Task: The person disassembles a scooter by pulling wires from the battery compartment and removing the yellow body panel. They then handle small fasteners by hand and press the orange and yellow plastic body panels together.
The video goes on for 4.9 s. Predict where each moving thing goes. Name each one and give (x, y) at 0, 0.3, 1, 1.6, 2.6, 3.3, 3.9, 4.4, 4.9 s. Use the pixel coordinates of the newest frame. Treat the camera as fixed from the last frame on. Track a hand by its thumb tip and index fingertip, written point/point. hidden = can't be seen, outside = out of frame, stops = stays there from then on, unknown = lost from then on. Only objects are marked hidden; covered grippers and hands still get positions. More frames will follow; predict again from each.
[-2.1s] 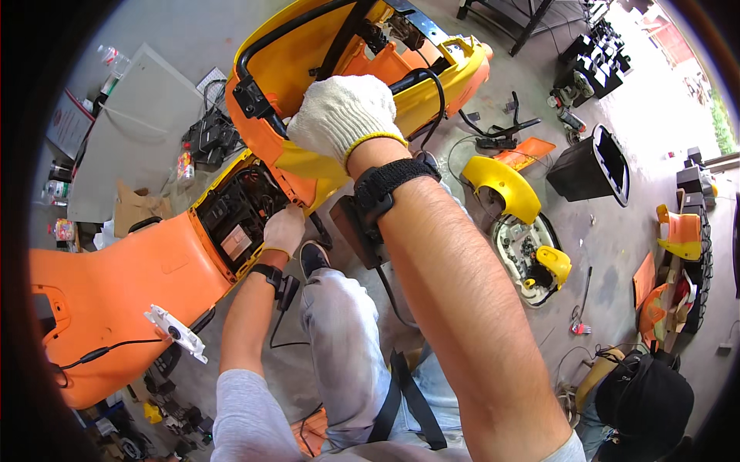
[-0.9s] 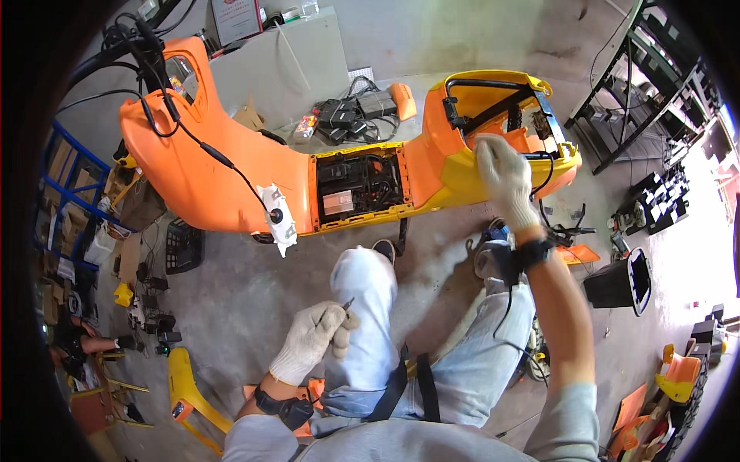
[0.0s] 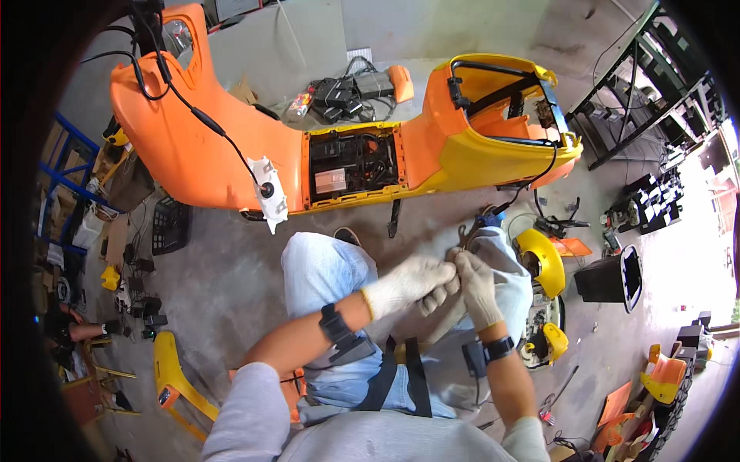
small dark metal screw: (454, 264) (441, 239) (412, 190) hidden hidden hidden hidden hidden (421, 216)
left hand: (454, 269)/(452, 289) (446, 230)/(431, 233) (414, 283)/(414, 283) (415, 294)/(413, 290) (413, 310)/(410, 309) (418, 310)/(412, 306) (408, 314)/(407, 311) (405, 300)/(402, 297) (403, 251)/(400, 251)
right hand: (461, 255)/(452, 255) (471, 229)/(466, 229) (415, 191)/(417, 190) (411, 190)/(417, 192) (410, 186)/(417, 194) (402, 192)/(411, 193) (401, 193)/(406, 195) (420, 200)/(420, 195) (430, 221)/(426, 216)

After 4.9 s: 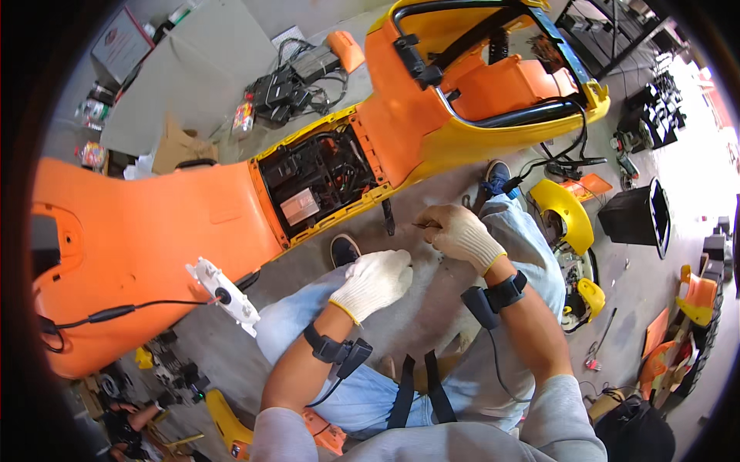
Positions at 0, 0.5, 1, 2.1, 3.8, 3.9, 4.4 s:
small dark metal screw: (417, 225) (412, 206) (410, 200) hidden hidden hidden hidden
left hand: (407, 276)/(404, 274) (385, 248)/(385, 238) (364, 199)/(363, 186) (378, 209)/(385, 198) (370, 205)/(373, 196) stops
right hand: (430, 230)/(423, 221) (426, 217)/(421, 209) (422, 212)/(416, 202) (398, 198)/(401, 196) (372, 193)/(373, 194) (371, 193)/(373, 193) (376, 193)/(380, 190)

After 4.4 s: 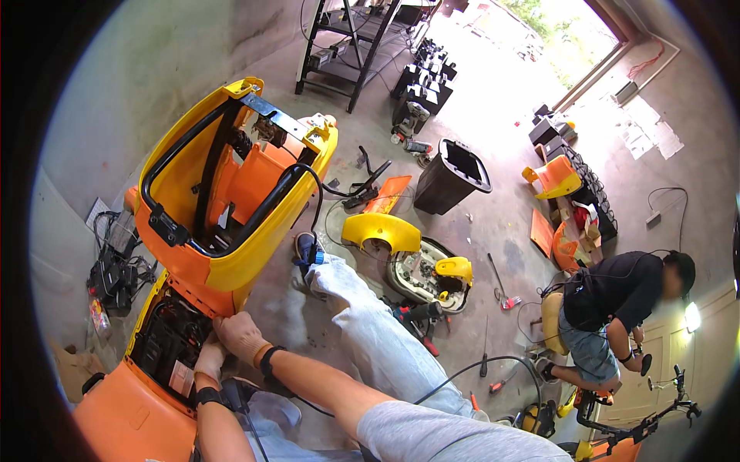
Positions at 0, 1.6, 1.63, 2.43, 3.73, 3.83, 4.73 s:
left hand: (229, 339)/(226, 327) (220, 330)/(215, 343) (219, 330)/(213, 344) (222, 327)/(217, 338) (217, 333)/(215, 338) (218, 328)/(220, 339) (210, 327)/(213, 343)
right hand: (222, 329)/(224, 325) (256, 344)/(260, 340) (254, 336)/(257, 333) (261, 330)/(259, 329) (249, 342)/(248, 338) (256, 337)/(255, 334) (258, 325)/(255, 321)

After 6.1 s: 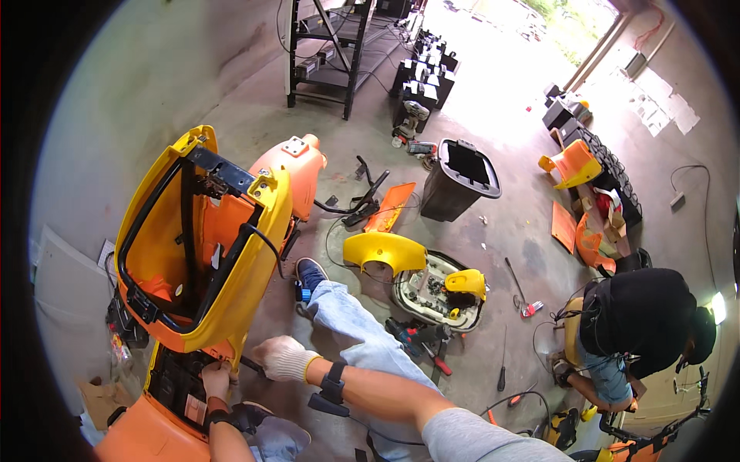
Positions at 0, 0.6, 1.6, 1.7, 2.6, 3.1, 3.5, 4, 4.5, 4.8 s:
left hand: (224, 364)/(231, 371) (226, 364)/(233, 367) (227, 365)/(229, 366) (222, 368)/(225, 368) (222, 376)/(223, 373) stops
right hand: (269, 368)/(265, 363) (265, 364)/(261, 362) (229, 359)/(237, 361) (224, 360)/(234, 362) (228, 364)/(232, 362) (225, 369)/(229, 366) (225, 370)/(231, 368) (223, 368)/(228, 366) (227, 368)/(224, 361) (240, 375)/(242, 377)

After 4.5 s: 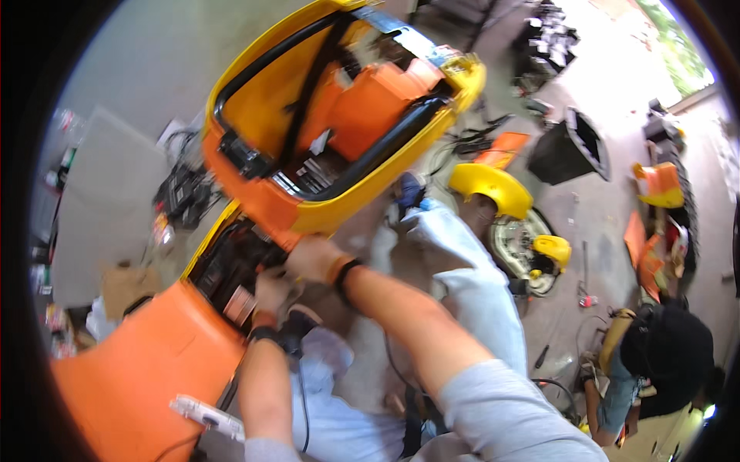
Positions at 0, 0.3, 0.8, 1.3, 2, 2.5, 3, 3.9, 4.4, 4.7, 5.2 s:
right hand: (285, 272)/(282, 264) (298, 282)/(298, 285) (290, 265)/(295, 267) (285, 274)/(287, 271) (289, 274)/(291, 271) (291, 272)/(293, 267) (288, 274)/(291, 267) (290, 265)/(294, 262) (293, 267)/(300, 264) (299, 271)/(303, 269) (293, 263)/(300, 262)

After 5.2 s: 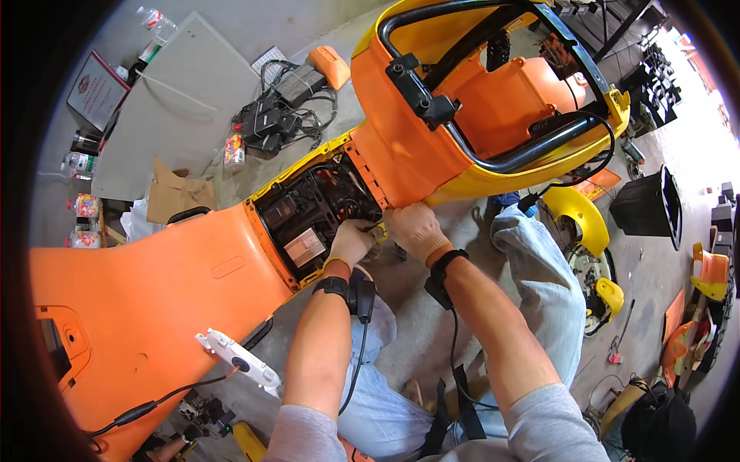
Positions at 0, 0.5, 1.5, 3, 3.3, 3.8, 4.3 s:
left hand: (380, 229)/(381, 230) (373, 231)/(378, 231) (377, 225)/(380, 231) (495, 392)/(494, 354) (511, 395)/(521, 361) (506, 382)/(517, 356) (496, 369)/(495, 359)
right hand: (394, 217)/(399, 219) (390, 213)/(396, 219) (462, 265)/(460, 268) (526, 367)/(495, 354) (543, 354)/(502, 348) (537, 342)/(501, 336) (537, 347)/(499, 344)

